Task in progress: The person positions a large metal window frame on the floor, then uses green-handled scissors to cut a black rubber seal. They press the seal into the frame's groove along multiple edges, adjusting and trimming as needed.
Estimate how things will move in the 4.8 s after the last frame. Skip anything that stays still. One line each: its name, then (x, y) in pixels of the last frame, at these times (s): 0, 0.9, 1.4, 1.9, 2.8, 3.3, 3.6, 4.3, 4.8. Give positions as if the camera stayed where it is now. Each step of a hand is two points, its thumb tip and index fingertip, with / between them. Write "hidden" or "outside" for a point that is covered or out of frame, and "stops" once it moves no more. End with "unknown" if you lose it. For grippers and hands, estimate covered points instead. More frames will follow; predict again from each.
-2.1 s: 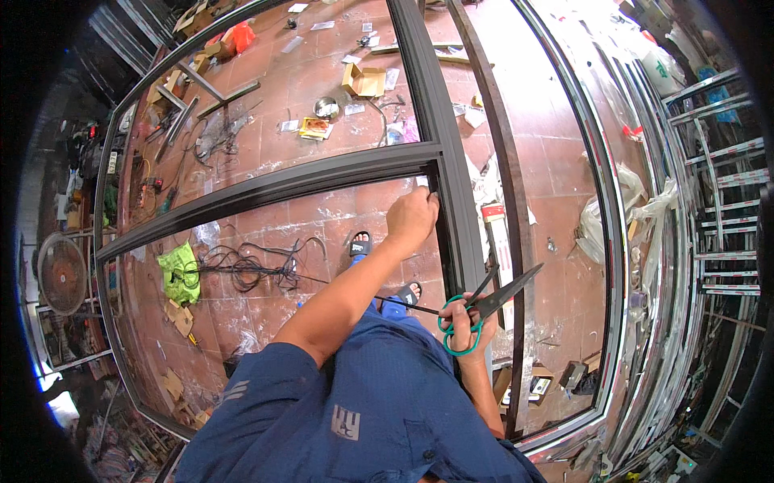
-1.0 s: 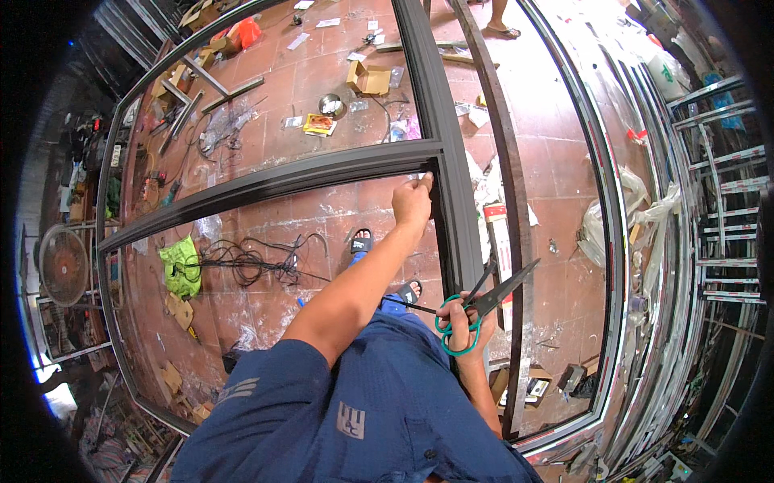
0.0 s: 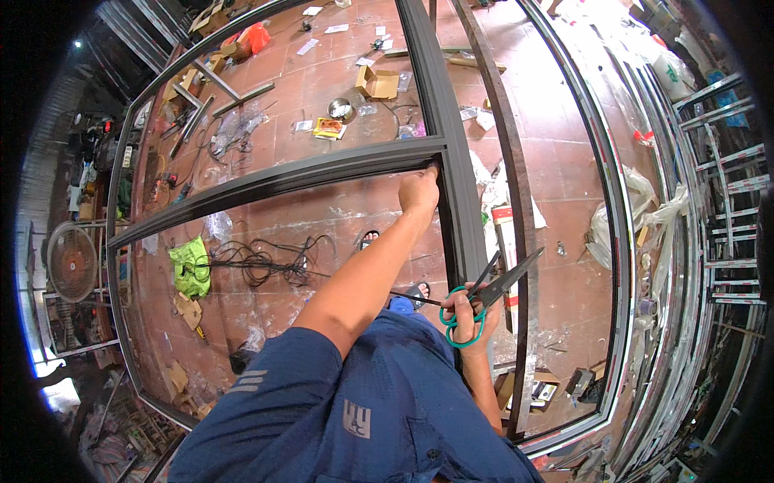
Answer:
green-handled scissors: (486, 296) (486, 301) (469, 302) (419, 337) (368, 386) (372, 399) (368, 412) (404, 393) (333, 358)
long black rubber seal strip: (417, 298) (414, 296) (396, 289) (426, 316) (352, 307) (315, 301) (279, 313) (259, 297) (330, 322)
left hand: (433, 170)/(433, 187) (437, 191)/(430, 180) (433, 203)/(433, 172) (431, 199)/(438, 180) (432, 431)/(454, 434) (438, 450)/(454, 451) (453, 443)/(454, 436) (401, 382)/(406, 372) (318, 305)/(319, 299)
right hand: (461, 294)/(469, 284) (461, 298)/(468, 286) (445, 300)/(453, 292) (403, 330)/(416, 326) (373, 381)/(381, 384) (382, 386)/(388, 379) (381, 393)/(390, 385) (390, 394)/(401, 380) (318, 355)/(342, 322)

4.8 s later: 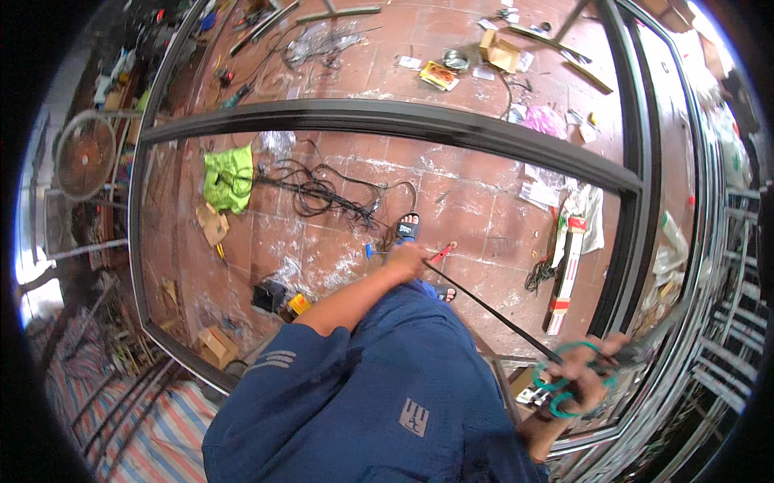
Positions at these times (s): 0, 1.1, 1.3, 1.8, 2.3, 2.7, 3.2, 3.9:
green-handled scissors: (599, 368) (648, 150) (643, 169) (653, 200) (650, 230) (572, 205) (543, 209) (486, 137)
long black rubber seal strip: (484, 305) (282, 232) (234, 197) (279, 276) (371, 243) (517, 222) (320, 163) (243, 215)
left hand: (419, 268)/(421, 261) (256, 245)/(252, 239) (232, 259)/(236, 258) (318, 262)/(311, 264) (359, 246)/(343, 235) (512, 235)/(517, 218) (328, 164)/(340, 168) (198, 204)/(208, 196)
right hand: (582, 365)/(606, 336) (645, 159)/(640, 128) (626, 175)/(622, 144) (644, 202)/(643, 181) (639, 224)/(638, 208) (548, 209)/(556, 193) (519, 218)/(534, 205) (472, 160)/(478, 143)

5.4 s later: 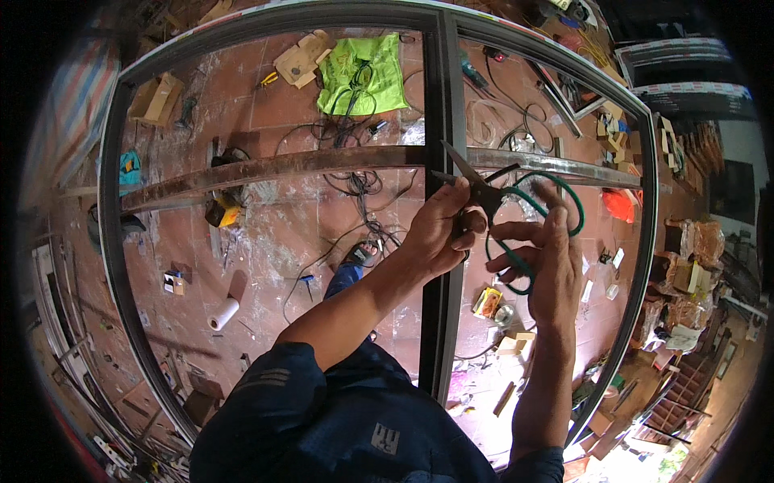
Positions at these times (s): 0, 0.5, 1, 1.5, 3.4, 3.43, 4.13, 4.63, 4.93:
green-handled scissors: (493, 199) (474, 158) (465, 147) (459, 137) (409, 208) (411, 206) (442, 233) (390, 288) (387, 279)
long black rubber seal strip: (461, 225) (464, 200) (462, 192) (469, 184) (375, 231) (374, 232) (474, 141) (339, 198) (355, 189)
left hand: (455, 177)/(471, 191) (448, 154)/(470, 165) (444, 148)/(468, 162) (447, 146)/(471, 157) (424, 174)/(438, 174) (423, 173)/(437, 173) (451, 128)/(471, 171) (333, 197)/(361, 209) (361, 192)/(391, 209)
right hand: (558, 208)/(528, 196) (523, 136)/(504, 140) (507, 121)/(499, 127) (514, 116)/(511, 110) (386, 264)/(405, 255) (387, 264)/(404, 255) (408, 283)/(424, 288) (399, 327)/(392, 328) (408, 334)/(392, 340)

